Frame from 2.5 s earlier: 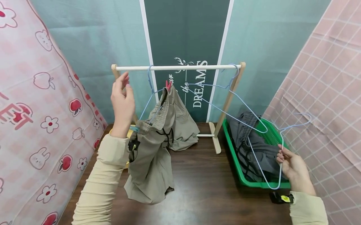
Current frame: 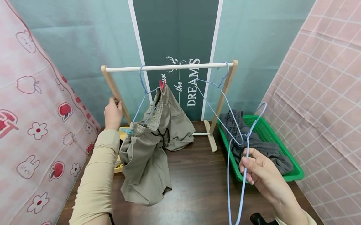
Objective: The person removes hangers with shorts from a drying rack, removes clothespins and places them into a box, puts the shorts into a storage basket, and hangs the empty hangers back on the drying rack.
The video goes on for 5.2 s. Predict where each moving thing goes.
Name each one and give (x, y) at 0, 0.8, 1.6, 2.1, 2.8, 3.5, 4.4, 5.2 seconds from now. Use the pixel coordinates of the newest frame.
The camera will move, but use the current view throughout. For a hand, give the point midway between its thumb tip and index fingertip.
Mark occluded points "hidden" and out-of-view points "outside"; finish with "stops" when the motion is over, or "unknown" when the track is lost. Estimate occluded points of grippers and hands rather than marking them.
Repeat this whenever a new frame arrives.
blue wire hanger: (239, 167) (216, 177) (208, 159) (213, 128) (219, 106) (215, 109) (213, 105) (213, 105)
right hand: (250, 159) (222, 170) (206, 155) (210, 120) (220, 95) (216, 104) (222, 106) (171, 121)

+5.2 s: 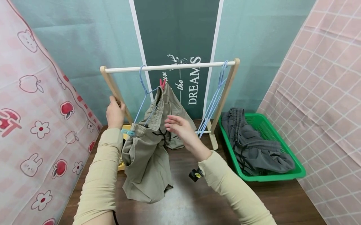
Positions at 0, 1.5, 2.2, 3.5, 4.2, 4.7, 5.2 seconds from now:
blue wire hanger: (146, 101) (146, 101) (148, 103) (154, 98) (175, 114) (192, 126) (222, 129)
khaki shorts: (153, 142) (153, 142) (154, 145) (161, 136) (167, 144) (177, 147) (197, 152)
red clothespin: (163, 84) (163, 84) (158, 84) (153, 74) (157, 83) (162, 92) (182, 97)
teal clothespin: (129, 133) (129, 133) (136, 135) (157, 137) (190, 155) (214, 160) (245, 166)
right hand: (172, 121) (139, 126) (144, 120) (155, 120) (187, 139) (211, 146) (245, 147)

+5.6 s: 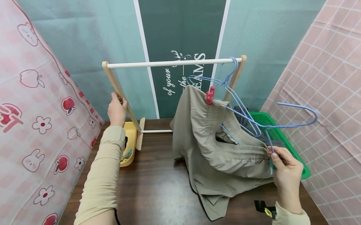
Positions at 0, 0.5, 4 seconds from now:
blue wire hanger: (248, 128) (293, 133) (348, 94)
khaki shorts: (220, 153) (242, 153) (303, 122)
red clothespin: (210, 96) (261, 93) hidden
teal clothespin: (271, 166) (301, 178) (357, 151)
right hand: (278, 149) (316, 161) (358, 164)

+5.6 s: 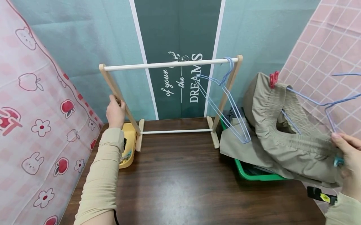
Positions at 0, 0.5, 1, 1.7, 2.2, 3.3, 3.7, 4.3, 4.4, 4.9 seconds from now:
blue wire hanger: (313, 112) (283, 126) (279, 130) (272, 136) (277, 134) (263, 133) (262, 133) (262, 134) (263, 134) (265, 135)
khaki shorts: (282, 137) (271, 150) (268, 150) (263, 150) stops
red clothespin: (274, 79) (247, 105) (245, 109) (242, 115) (244, 113) (223, 125) (221, 128) (220, 131) stops
teal clothespin: (338, 162) (320, 167) hidden hidden (321, 173) (307, 154) (306, 150) (307, 151) stops
left hand: (121, 98) (121, 98) (121, 98) (121, 98) (122, 96) (189, 118) (213, 128) (224, 132) (224, 133) (223, 131)
right hand: (343, 133) (315, 145) unknown

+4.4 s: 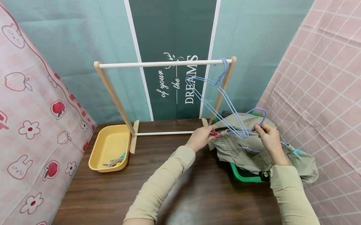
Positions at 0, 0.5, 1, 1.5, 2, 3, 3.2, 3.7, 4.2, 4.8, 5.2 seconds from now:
blue wire hanger: (257, 136) (259, 136) (255, 138) (256, 138) (256, 138) (255, 139) (256, 139) (256, 138) (263, 140) stops
red clothespin: (215, 134) (216, 133) (196, 121) (161, 116) (122, 131) (117, 155) (116, 155) (113, 155) stops
teal clothespin: (298, 153) (300, 154) (298, 157) (298, 159) (298, 159) (297, 159) (297, 159) (297, 160) (303, 162) (302, 160) (300, 158)
left hand: (219, 135) (218, 132) (199, 121) (164, 117) (125, 132) (116, 160) (117, 153) (147, 128) (199, 131) (214, 139) (213, 140)
right hand: (260, 128) (264, 128) (261, 131) (262, 131) (263, 132) (264, 133) (264, 133) (266, 134) (271, 131) (268, 130) (308, 135)

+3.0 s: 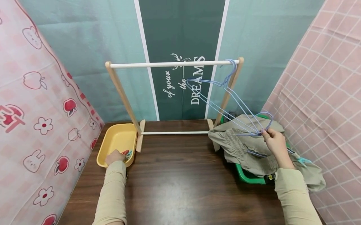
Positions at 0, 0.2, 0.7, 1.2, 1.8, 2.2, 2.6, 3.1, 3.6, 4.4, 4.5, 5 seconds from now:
blue wire hanger: (261, 140) (262, 140) (261, 140) (269, 141) (269, 142) (266, 142) (266, 142) (268, 143) (269, 134) (287, 120) (290, 119) (275, 113)
khaki shorts: (258, 153) (259, 153) (259, 152) (261, 154) (261, 154) (262, 154) (261, 155) (262, 156) (265, 155) (271, 152) (273, 151) (268, 146)
teal clothespin: (304, 161) (304, 161) (304, 162) (310, 164) (309, 162) (307, 160) (305, 160) (307, 164) (314, 156) (331, 147) (334, 147) (309, 132)
left hand: (123, 158) (124, 151) (153, 127) (205, 131) (220, 139) (218, 140) (217, 141) (218, 139) (217, 134) (218, 129) (218, 128) (229, 122)
right hand: (270, 134) (270, 134) (272, 135) (277, 133) (274, 132) (315, 137) (314, 157) (312, 169) (323, 163) (340, 155) (342, 155) (318, 138)

